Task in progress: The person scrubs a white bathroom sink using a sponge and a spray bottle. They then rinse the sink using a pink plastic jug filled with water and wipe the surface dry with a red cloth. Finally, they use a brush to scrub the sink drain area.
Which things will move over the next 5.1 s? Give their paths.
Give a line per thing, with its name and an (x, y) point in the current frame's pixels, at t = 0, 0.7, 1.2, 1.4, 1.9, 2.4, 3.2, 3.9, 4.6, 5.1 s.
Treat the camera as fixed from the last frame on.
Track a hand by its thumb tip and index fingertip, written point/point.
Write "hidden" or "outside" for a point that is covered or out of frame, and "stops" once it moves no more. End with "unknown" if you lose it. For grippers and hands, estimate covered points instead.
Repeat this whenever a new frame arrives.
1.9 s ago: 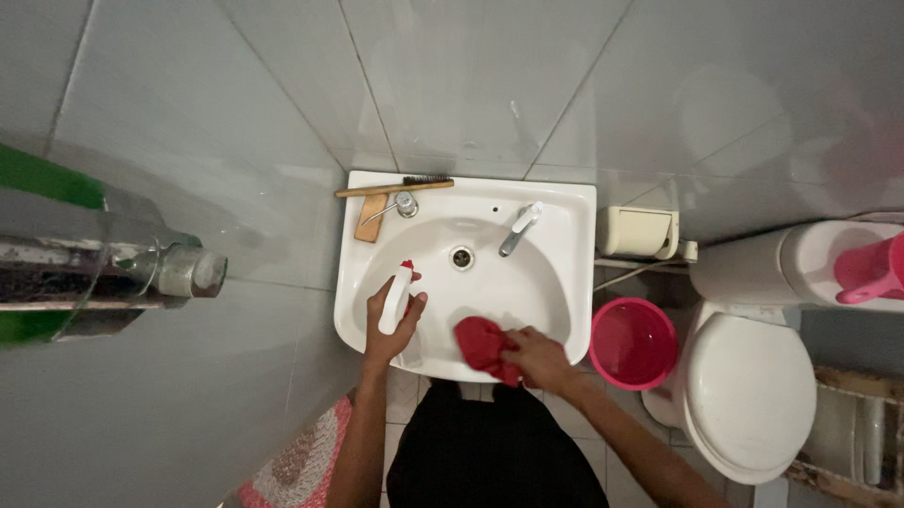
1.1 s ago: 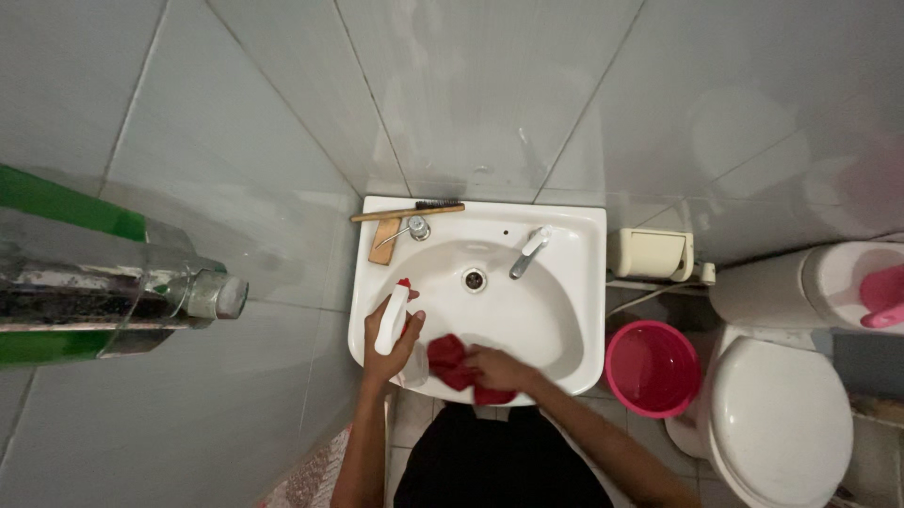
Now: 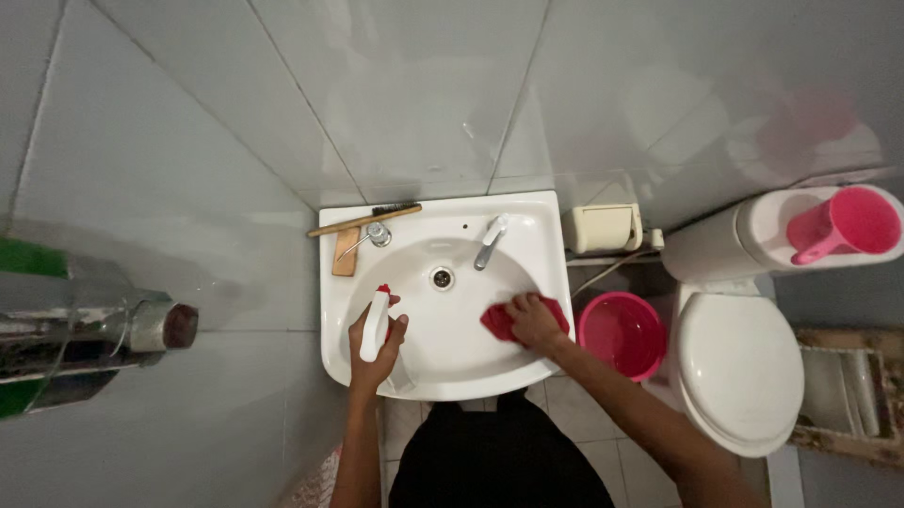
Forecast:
white spray bottle with red nozzle: (379, 333) (385, 331) (386, 329) (386, 329) (385, 337) (375, 339) (351, 362) (339, 362) stops
red cloth: (511, 320) (506, 285) (505, 261) (504, 270) (508, 259) (497, 319) (384, 364) (417, 364) (375, 312) (440, 221)
left hand: (405, 317)/(398, 300) (414, 316)/(406, 299) (413, 314)/(405, 298) (413, 314)/(405, 296) (412, 318)/(404, 302) (399, 324)/(394, 315) (374, 344)/(364, 325) (364, 342)/(358, 329) stops
right hand: (525, 332)/(526, 325) (524, 303)/(518, 291) (525, 279)/(518, 259) (526, 284)/(520, 268) (525, 265)/(518, 247) (512, 338)/(510, 325) (371, 362)/(356, 347) (414, 369)/(412, 354) (380, 296)/(364, 281) (448, 232)/(453, 212)

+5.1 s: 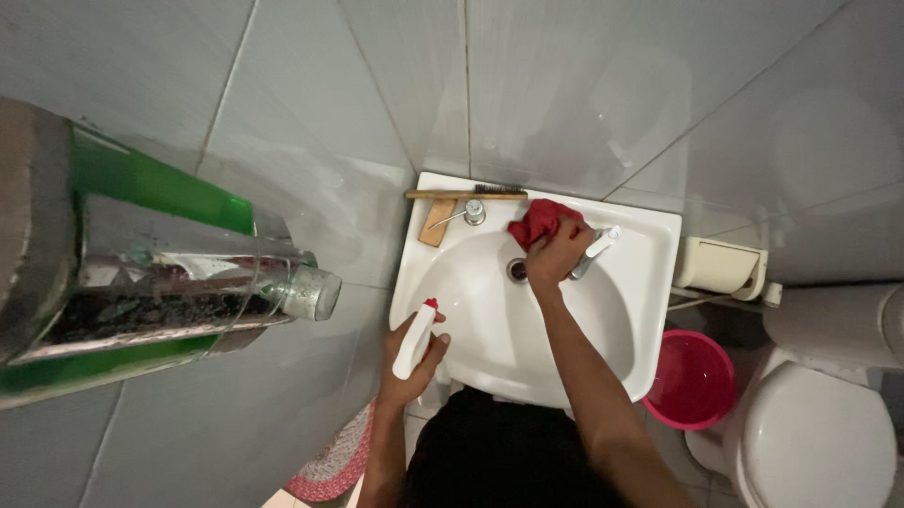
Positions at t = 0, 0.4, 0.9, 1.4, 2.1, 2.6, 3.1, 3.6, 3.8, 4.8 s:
red cloth: (544, 224) (504, 224) (552, 225) (462, 258) (449, 250) (440, 270) (428, 277) (448, 252) (446, 251) (421, 279)
right hand: (548, 238)/(561, 219) (492, 253)/(501, 220) (542, 239)/(555, 226) (462, 273)/(469, 244) (454, 272)/(453, 244) (447, 283)/(439, 262) (433, 292)/(424, 275) (442, 260)/(438, 247) (449, 259)/(440, 245) (436, 295)/(424, 290)

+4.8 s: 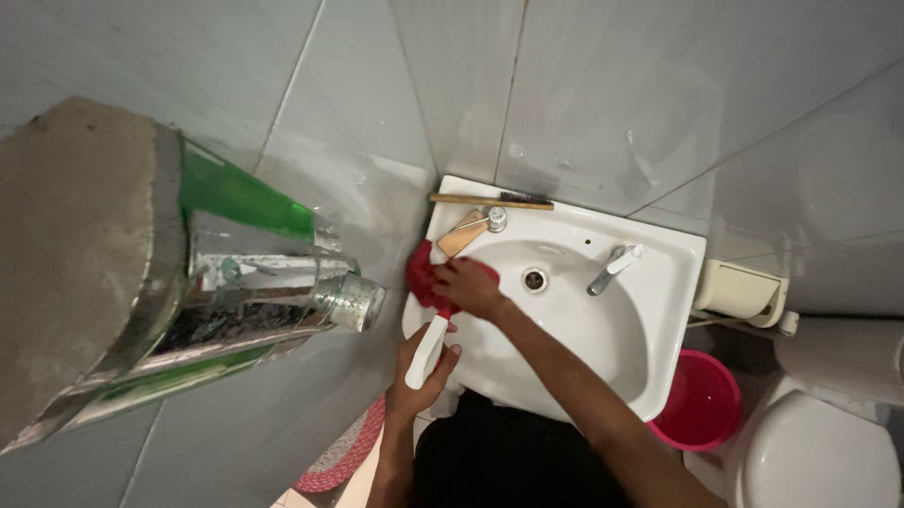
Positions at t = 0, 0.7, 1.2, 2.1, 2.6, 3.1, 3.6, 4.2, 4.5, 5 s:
white spray bottle with red nozzle: (428, 358) (427, 359) (435, 357) (464, 342) (456, 348) (475, 336) (469, 331) (459, 340) (455, 338) (449, 337)
red cloth: (435, 279) (421, 298) (428, 311) (565, 257) (598, 237) (623, 241) (664, 261) (639, 284) (636, 299) (632, 271)
left hand: (457, 349)/(454, 331) (456, 350)/(452, 329) (465, 347)/(461, 327) (498, 336)/(496, 321) (491, 342)/(488, 324) (510, 330)/(509, 317) (498, 327)/(494, 315) (487, 332)/(482, 319) (484, 327)/(479, 314) (480, 328)/(474, 315)
right hand: (449, 297)/(437, 291) (425, 325)/(424, 316) (438, 341)/(432, 324) (593, 241)/(594, 240) (630, 249)/(646, 222) (644, 267)/(676, 246) (667, 284)/(716, 280) (623, 303)/(634, 287) (635, 315)/(642, 295) (650, 281)/(647, 261)

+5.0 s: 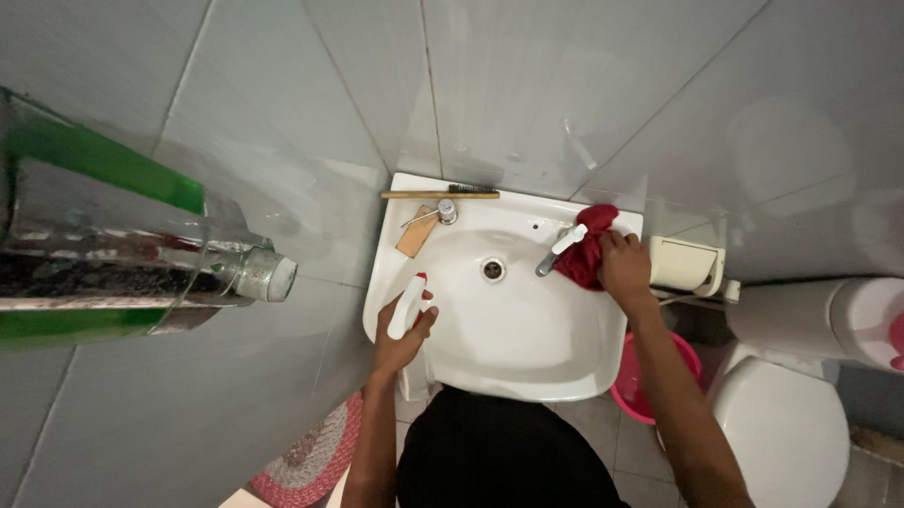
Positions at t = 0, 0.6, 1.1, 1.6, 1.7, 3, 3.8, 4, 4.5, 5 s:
white spray bottle with red nozzle: (407, 323) (404, 329) (411, 332) (417, 342) (417, 343) (413, 345) (398, 325) (405, 323) (415, 328) (420, 324)
red cloth: (586, 250) (627, 217) (625, 224) (613, 224) (615, 225) stops
wooden scrub brush: (442, 193) (442, 193) (442, 193) (442, 193) (442, 193) (442, 193) (478, 195) (523, 216) (521, 268) (519, 254)
left hand: (436, 313)/(431, 300) (432, 315)/(426, 303) (441, 320)/(436, 305) (446, 329)/(441, 315) (445, 331)/(441, 317) (439, 331)/(432, 325) (422, 315)/(417, 311) (430, 311)/(424, 306) (441, 313)/(433, 312) (445, 310)/(436, 308)
right hand: (606, 258)/(602, 239) (627, 243)/(633, 227) (606, 253)/(631, 230) (592, 253)/(595, 230) (594, 263)/(601, 233) (484, 241)/(484, 222) (493, 209)/(492, 193) (514, 217)/(517, 205) (548, 249)/(516, 257) (516, 290)/(531, 255)

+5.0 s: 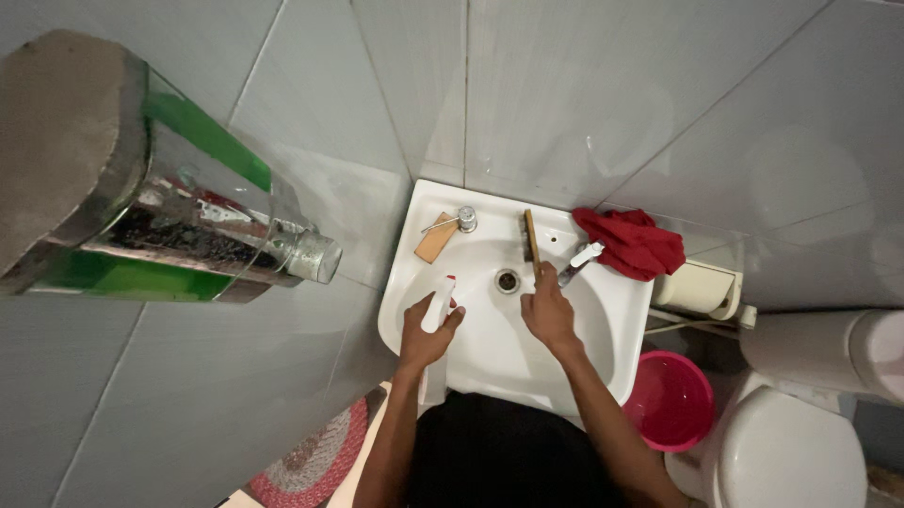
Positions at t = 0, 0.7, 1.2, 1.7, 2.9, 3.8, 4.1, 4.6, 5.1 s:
wooden scrub brush: (535, 260) (526, 266) (502, 261) (499, 272) (531, 264) (543, 267) (527, 269) (532, 270) (536, 272)
right hand: (529, 296)/(545, 263) (530, 304)/(528, 261) (507, 298)/(503, 256) (511, 312)/(501, 272) (530, 304)/(534, 263) (534, 301)/(544, 264) (524, 312)/(531, 267) (525, 310)/(538, 270) (530, 311)/(540, 268)

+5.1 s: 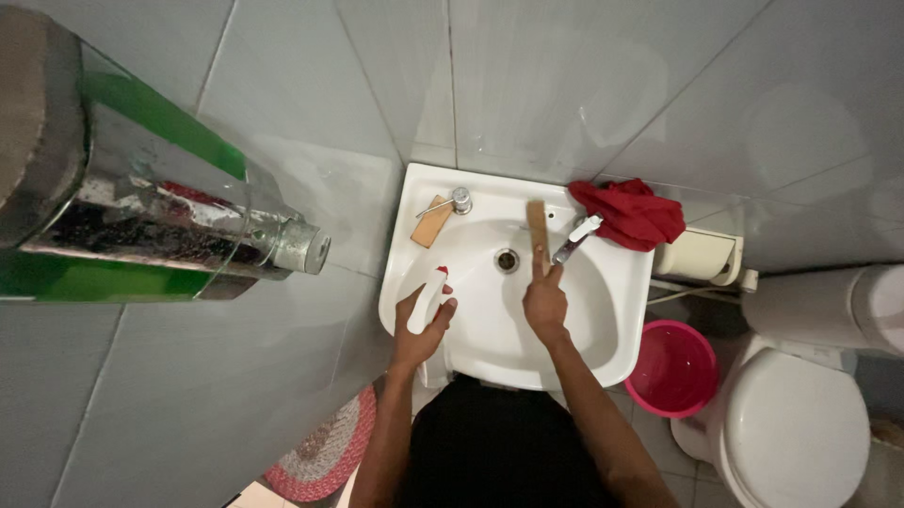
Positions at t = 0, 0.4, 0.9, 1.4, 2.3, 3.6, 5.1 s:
white spray bottle with red nozzle: (428, 315) (422, 322) (406, 327) (421, 318) (457, 301) (439, 313) (466, 316)
wooden scrub brush: (540, 250) (478, 293) (440, 338) (466, 344) (538, 357) (535, 342) (558, 344)
left hand: (454, 301)/(450, 294) (447, 307)/(442, 299) (429, 309)/(426, 303) (445, 305)/(440, 301) (485, 291)/(480, 288) (463, 299)/(459, 305) (493, 311)/(487, 310)
right hand: (536, 290)/(544, 246) (474, 308)/(487, 278) (424, 327)/(417, 321) (477, 359)/(456, 331) (550, 374)/(521, 353) (537, 348)/(529, 340) (561, 353)/(551, 341)

